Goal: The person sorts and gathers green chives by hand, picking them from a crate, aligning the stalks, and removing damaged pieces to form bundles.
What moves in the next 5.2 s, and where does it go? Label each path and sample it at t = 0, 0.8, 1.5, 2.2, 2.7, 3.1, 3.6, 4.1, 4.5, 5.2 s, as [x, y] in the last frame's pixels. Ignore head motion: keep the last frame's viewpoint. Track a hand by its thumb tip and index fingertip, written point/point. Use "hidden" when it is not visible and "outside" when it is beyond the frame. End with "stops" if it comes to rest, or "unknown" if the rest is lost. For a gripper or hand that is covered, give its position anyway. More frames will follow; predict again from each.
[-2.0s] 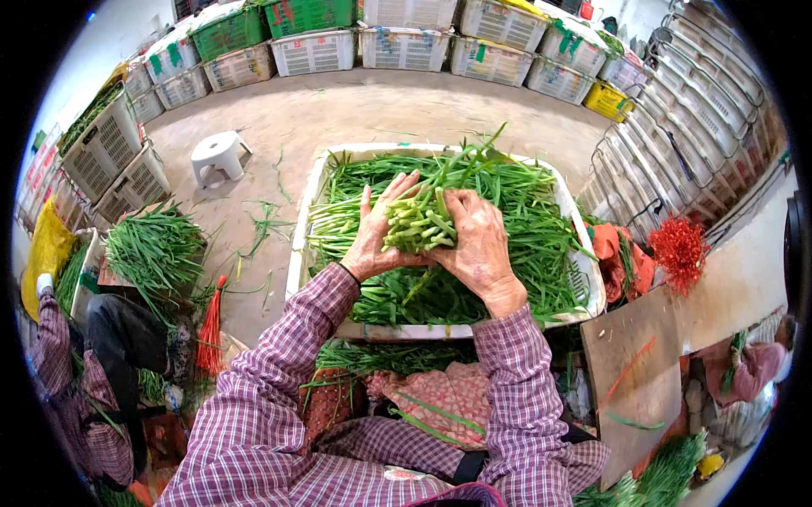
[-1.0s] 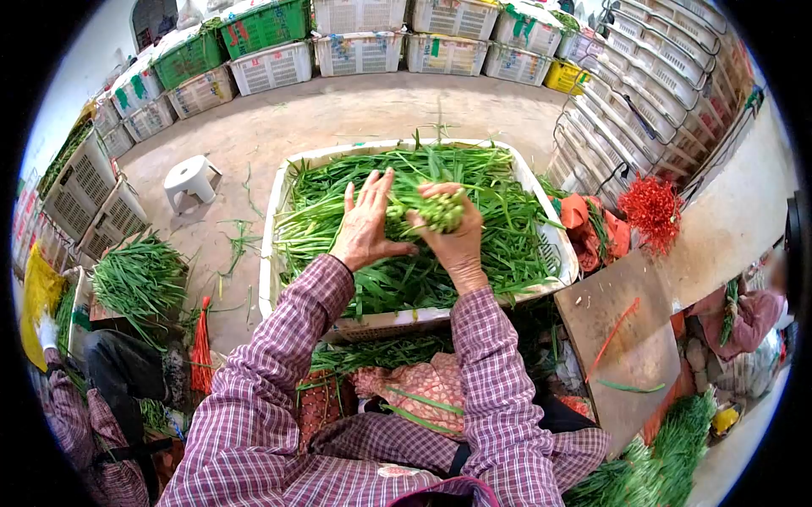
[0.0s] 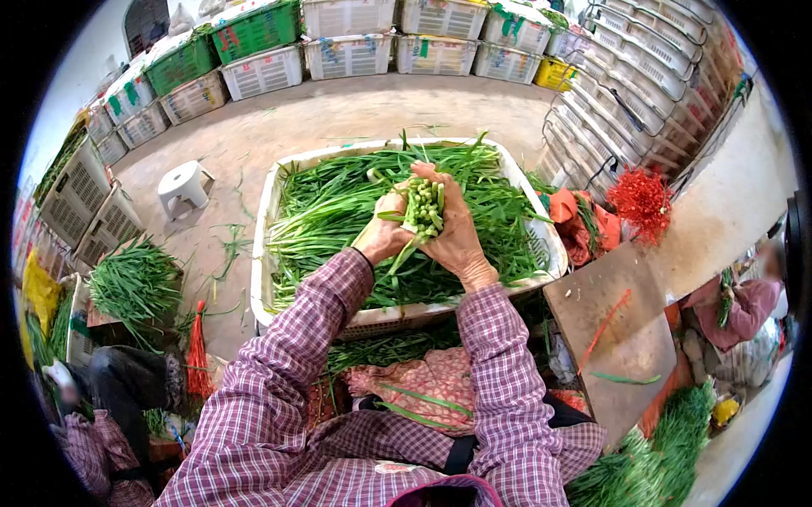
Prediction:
bunch of green chives: [420, 209] [379, 180] [448, 145] [540, 250] [557, 351] [498, 361] [443, 334] [442, 336] [420, 296] [421, 314]
left hand: [439, 228]/[433, 185] [384, 270]/[362, 212] [361, 268]/[345, 227] [330, 291]/[323, 286] [324, 279]/[320, 268] [536, 307]/[531, 278] [411, 354]/[432, 346] [433, 376]/[454, 352] [407, 359]/[415, 344] [392, 380]/[401, 363]
right hand: [395, 233]/[417, 172] [403, 129]/[409, 102] [615, 81]/[607, 61] [718, 241]/[716, 195] [639, 302]/[637, 276] [597, 299]/[591, 247] [502, 304]/[487, 289] [422, 386]/[470, 352] [461, 375]/[480, 353] [545, 284]/[549, 283]

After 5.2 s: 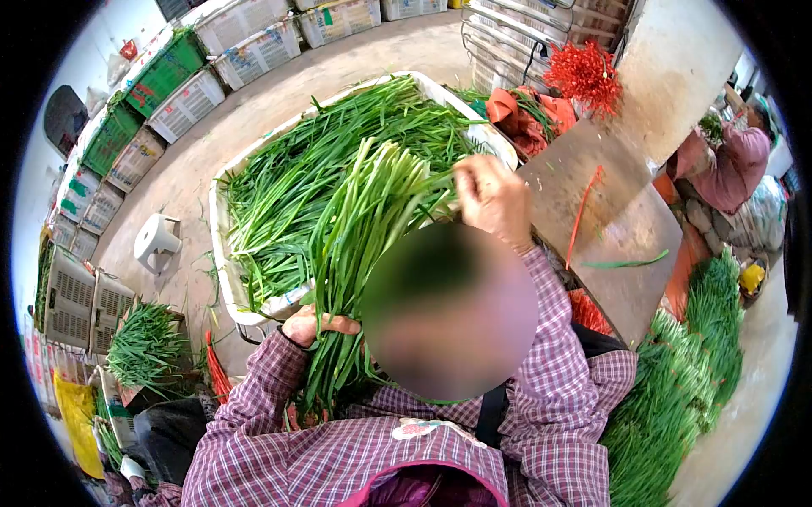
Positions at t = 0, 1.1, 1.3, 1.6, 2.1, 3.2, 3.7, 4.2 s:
bunch of green chives: [355, 253] [349, 271] [347, 272] [332, 279] [367, 304] [389, 313] [364, 305] [364, 306]
left hand: [347, 330]/[356, 311] [325, 344]/[337, 322] [318, 344]/[333, 320] [311, 360]/[328, 333] [316, 347]/[341, 327] [354, 369]/[359, 328] [344, 362]/[353, 318] [357, 360]/[371, 312]
right hand: [461, 171]/[466, 168] [429, 201]/[435, 210] [444, 195]/[451, 202] [511, 192]/[515, 178] [476, 206]/[478, 199] [416, 222]/[408, 223] [549, 173]/[546, 178] [410, 295]/[364, 243]

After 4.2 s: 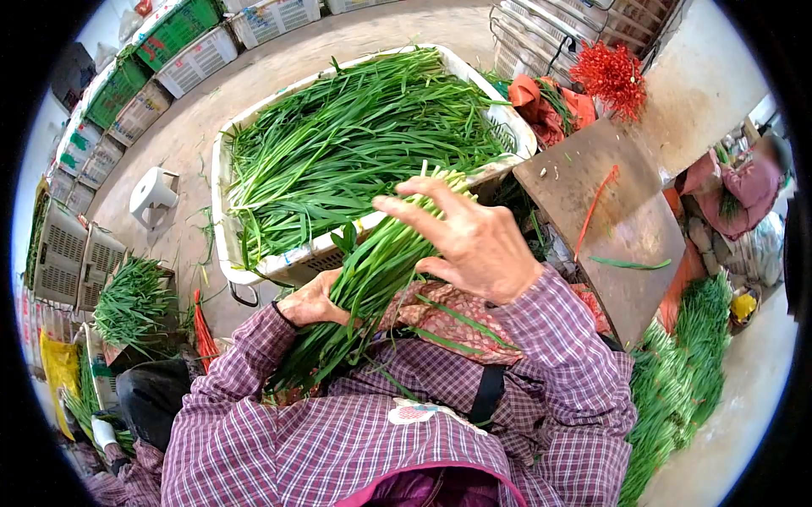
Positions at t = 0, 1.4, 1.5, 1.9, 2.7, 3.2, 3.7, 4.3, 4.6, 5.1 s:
bunch of green chives: [370, 273] [394, 241] [387, 234] [394, 219] [392, 192] [376, 258] [385, 228] [395, 226] [393, 218] [406, 221]
yellowed chive leaf: hidden [402, 254] [400, 251] [361, 242] hidden hidden [348, 206] [559, 71] [505, 193] hidden
left hand: [358, 329]/[377, 279] [362, 302]/[355, 255] [350, 296]/[346, 246] [341, 273]/[344, 201] [379, 262]/[357, 199] [386, 295]/[386, 235] [379, 291]/[380, 239] [374, 293]/[369, 232] [368, 288]/[362, 232] [374, 292]/[370, 233]
right hand: [427, 264]/[388, 202] [451, 219]/[440, 196] [447, 221]/[439, 201] [483, 150]/[488, 153] [371, 212]/[379, 194] [406, 154]/[409, 151] [517, 189]/[521, 170] [537, 85]/[526, 81] [527, 180]/[531, 168] [511, 175]/[516, 175]

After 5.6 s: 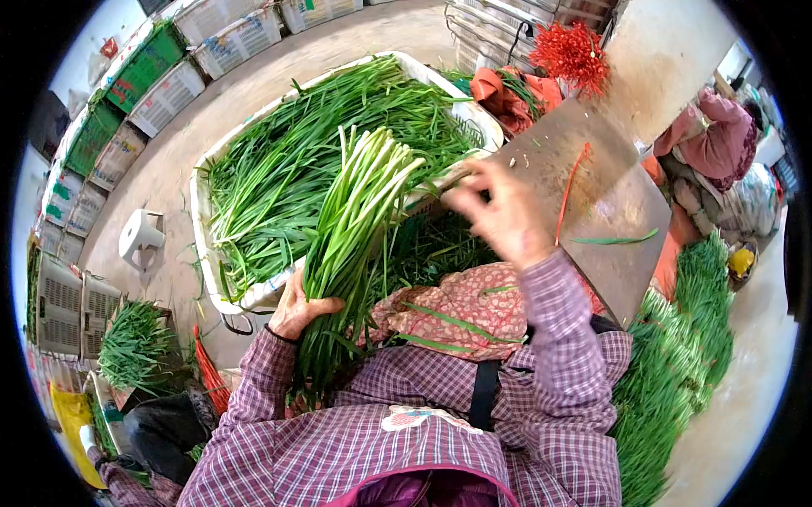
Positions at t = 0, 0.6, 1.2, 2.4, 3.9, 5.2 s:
bunch of green chives: [349, 247] [338, 252] [321, 244] [478, 254] [438, 259] [305, 269]
left hand: [341, 308]/[338, 263] [321, 313]/[323, 278] [297, 316]/[321, 296] [471, 336]/[482, 294] [418, 173]/[421, 148] [215, 139]/[231, 120]
right hand: [458, 197]/[474, 161] [479, 161]/[463, 161] [423, 195]/[437, 163] [545, 177]/[461, 146] [441, 142]/[437, 132] [343, 189]/[349, 187]

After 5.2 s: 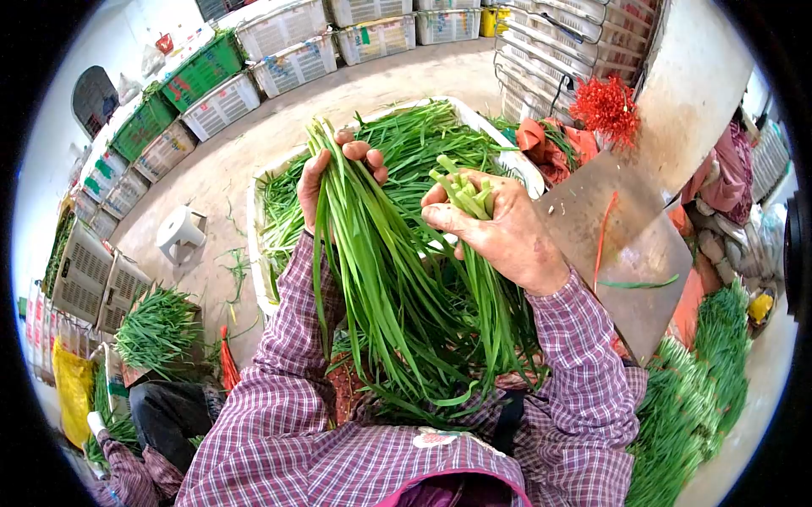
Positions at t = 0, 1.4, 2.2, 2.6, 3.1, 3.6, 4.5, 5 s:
bunch of green chives: [387, 273] [405, 279] [407, 283] [406, 284] [397, 291] [419, 280] [395, 288] [476, 282]
left hand: [318, 153]/[335, 140] [342, 166]/[365, 148] [361, 180]/[368, 165] [379, 191]/[390, 171] [396, 214]/[418, 183] [410, 175]/[415, 167] [371, 162]/[387, 155] [461, 176]/[479, 163]
right hand: [432, 212]/[434, 212] [408, 246]/[415, 233] [426, 251]/[439, 237] [451, 242]/[450, 241] [539, 227]/[527, 222] [433, 228]/[457, 221] [577, 154]/[548, 158] [480, 163]/[480, 168]

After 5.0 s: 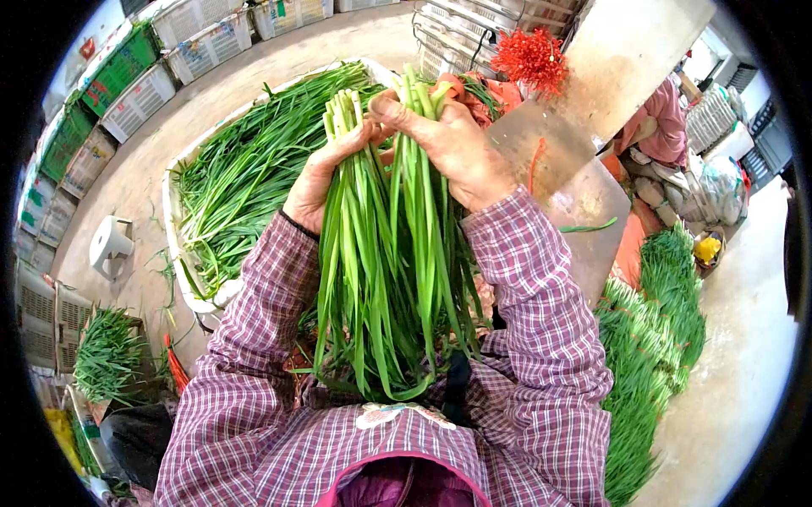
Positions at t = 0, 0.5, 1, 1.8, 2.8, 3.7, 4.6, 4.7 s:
bunch of green chives: [387, 241] [378, 248] [372, 243] [262, 139] [274, 160] [308, 173] [334, 183] [335, 185]
left hand: [358, 127]/[380, 112] [334, 133]/[376, 127] [348, 130]/[371, 120] [125, 58]/[139, 40] [173, 65]/[189, 44] [262, 66]/[272, 48] [332, 80]/[342, 71] [335, 83]/[345, 79]
right hand: [374, 107]/[378, 115] [336, 127]/[378, 71] [359, 157]/[387, 87] [493, 226]/[490, 192] [348, 163]/[355, 145] [452, 134]/[455, 132] [379, 128]/[387, 114] [377, 130]/[380, 117]

